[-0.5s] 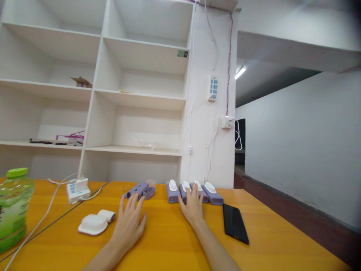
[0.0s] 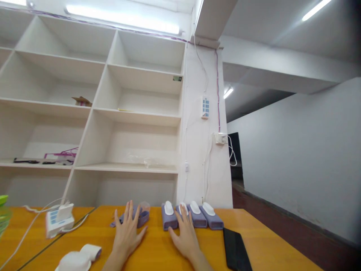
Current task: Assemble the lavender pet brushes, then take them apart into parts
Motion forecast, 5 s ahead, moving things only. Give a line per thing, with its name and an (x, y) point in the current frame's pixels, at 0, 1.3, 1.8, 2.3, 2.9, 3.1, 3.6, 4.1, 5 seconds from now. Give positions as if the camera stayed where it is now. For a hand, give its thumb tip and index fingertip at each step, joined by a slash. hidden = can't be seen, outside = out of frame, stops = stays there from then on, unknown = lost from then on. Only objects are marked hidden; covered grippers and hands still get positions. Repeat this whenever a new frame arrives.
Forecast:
lavender pet brush body: (129, 215) (164, 257) (175, 259) (179, 253) (176, 257) (176, 256) (177, 258) (177, 259) (186, 253)
lavender oval brush cap: (143, 218) hidden outside outside outside stops
white brush roller end piece: (92, 252) (92, 252) (92, 252) (92, 252) (92, 252) (92, 252) (92, 252) (110, 251) (148, 248)
right hand: (172, 229)/(174, 210) (167, 266)/(161, 245) outside/(174, 249) (176, 266)/(177, 243) (176, 265)/(175, 243) (175, 267)/(175, 243) (176, 267)/(175, 244) outside/(174, 244) (184, 254)/(190, 236)

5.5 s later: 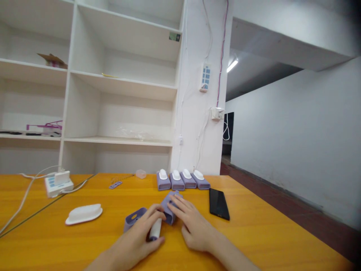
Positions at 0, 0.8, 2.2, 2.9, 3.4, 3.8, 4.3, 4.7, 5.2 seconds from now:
lavender pet brush body: (171, 206) (172, 224) (172, 225) (172, 225) (172, 225) (172, 225) (170, 229) stops
lavender oval brush cap: (135, 219) (129, 210) stops
left hand: (162, 237)/(168, 222) (149, 238)/(155, 217) (156, 235)/(157, 219) (157, 241)/(159, 218) (158, 238)/(161, 217) (156, 221)/(154, 215) (158, 219)/(154, 227) (155, 211)/(150, 217) (155, 210)/(149, 216)
right hand: (184, 226)/(169, 204) (165, 247)/(167, 208) (165, 248)/(166, 209) (165, 249)/(166, 209) (165, 248)/(166, 209) (164, 249)/(166, 210) (161, 258)/(164, 212) (160, 257)/(164, 210) unknown

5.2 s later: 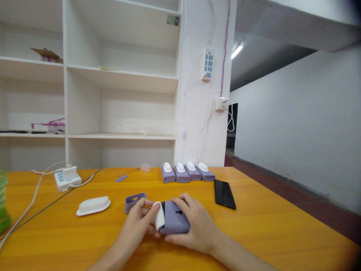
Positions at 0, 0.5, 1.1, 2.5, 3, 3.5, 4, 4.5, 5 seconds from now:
lavender pet brush body: (177, 218) (177, 218) (177, 219) (177, 224) stops
white brush roller end piece: (159, 216) (160, 219) (159, 220) (161, 227) stops
left hand: (161, 202)/(155, 208) (163, 205)/(159, 209) (165, 210)/(160, 211) (171, 219)/(160, 220) (170, 216)/(158, 218) (170, 213)/(157, 215) (170, 214)/(156, 214) (168, 212)/(156, 213) (167, 216)/(159, 219)

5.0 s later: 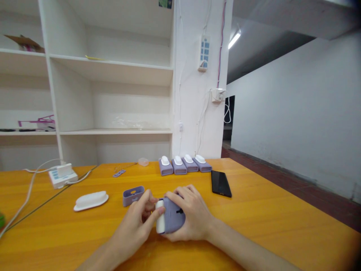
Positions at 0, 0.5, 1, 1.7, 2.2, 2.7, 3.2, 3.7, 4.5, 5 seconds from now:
lavender pet brush body: (177, 215) (175, 216) (176, 216) (176, 217) (176, 217) (176, 216) (179, 214) (181, 204) stops
white brush roller end piece: (160, 217) (160, 220) (160, 221) (160, 221) (160, 221) (161, 220) (165, 225) (168, 224) (165, 224) (165, 223)
left hand: (164, 207)/(156, 210) (163, 212)/(156, 215) (163, 209)/(159, 211) (164, 209)/(158, 214) (164, 210)/(157, 212) (165, 210)/(153, 218) (166, 219)/(157, 224) (173, 228)/(165, 218) (174, 228)/(168, 229) (175, 226)/(167, 228)
right hand: (165, 237)/(165, 198) (166, 241)/(164, 202) (166, 242)/(164, 202) (165, 244)/(164, 203) (166, 243)/(164, 202) (167, 242)/(164, 202) (171, 237)/(166, 201) (178, 205)/(169, 210) (176, 208)/(166, 210) (176, 209)/(167, 208)

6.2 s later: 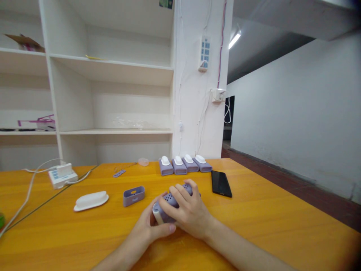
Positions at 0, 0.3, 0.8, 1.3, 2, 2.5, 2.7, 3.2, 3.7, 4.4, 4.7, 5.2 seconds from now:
lavender pet brush body: (174, 202) (174, 203) (195, 180) (190, 185) (190, 186) (196, 192) (204, 202) (206, 210) (196, 210) (166, 192) (159, 189) (163, 192)
white brush roller end piece: (158, 216) (159, 216) (181, 182) (176, 187) (176, 189) (182, 192) (188, 199) (189, 207) (182, 208) hidden hidden hidden
left hand: (176, 225)/(174, 196) (172, 228)/(175, 196) (160, 210)/(170, 213) (161, 201)/(168, 204) (162, 201)/(169, 205) (164, 199)/(168, 204) (164, 200)/(168, 204) (168, 202)/(168, 206) (167, 204)/(168, 208) (157, 193)/(155, 198) (157, 195)/(157, 201) (168, 218)/(160, 202)
right hand: (169, 206)/(161, 200) (169, 205)/(161, 198) (187, 185)/(183, 172) (184, 192)/(180, 175) (183, 193)/(180, 176) (185, 208)/(185, 176) (193, 215)/(193, 189) (194, 225)/(195, 202) (185, 225)/(192, 208) (156, 201)/(161, 181) (150, 196)/(154, 187) unknown

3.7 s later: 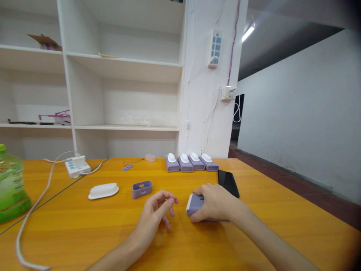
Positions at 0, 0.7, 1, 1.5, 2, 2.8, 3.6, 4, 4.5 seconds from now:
lavender pet brush body: (203, 207) (173, 187) (166, 184) (171, 188) (178, 193) (177, 189) (180, 184) (171, 214) (187, 180)
white brush roller end piece: (189, 203) hidden hidden hidden hidden hidden hidden (171, 245) (177, 197)
left hand: (177, 198)/(177, 202) (166, 188)/(163, 192) (166, 189)/(165, 196) (176, 212)/(168, 196) (173, 204)/(172, 199) (170, 202)/(174, 196) (154, 198)/(165, 186) (159, 194)/(165, 189) (155, 192)/(163, 187)
right hand: (193, 220)/(199, 205) (163, 195)/(168, 177) (158, 190)/(162, 182) unknown

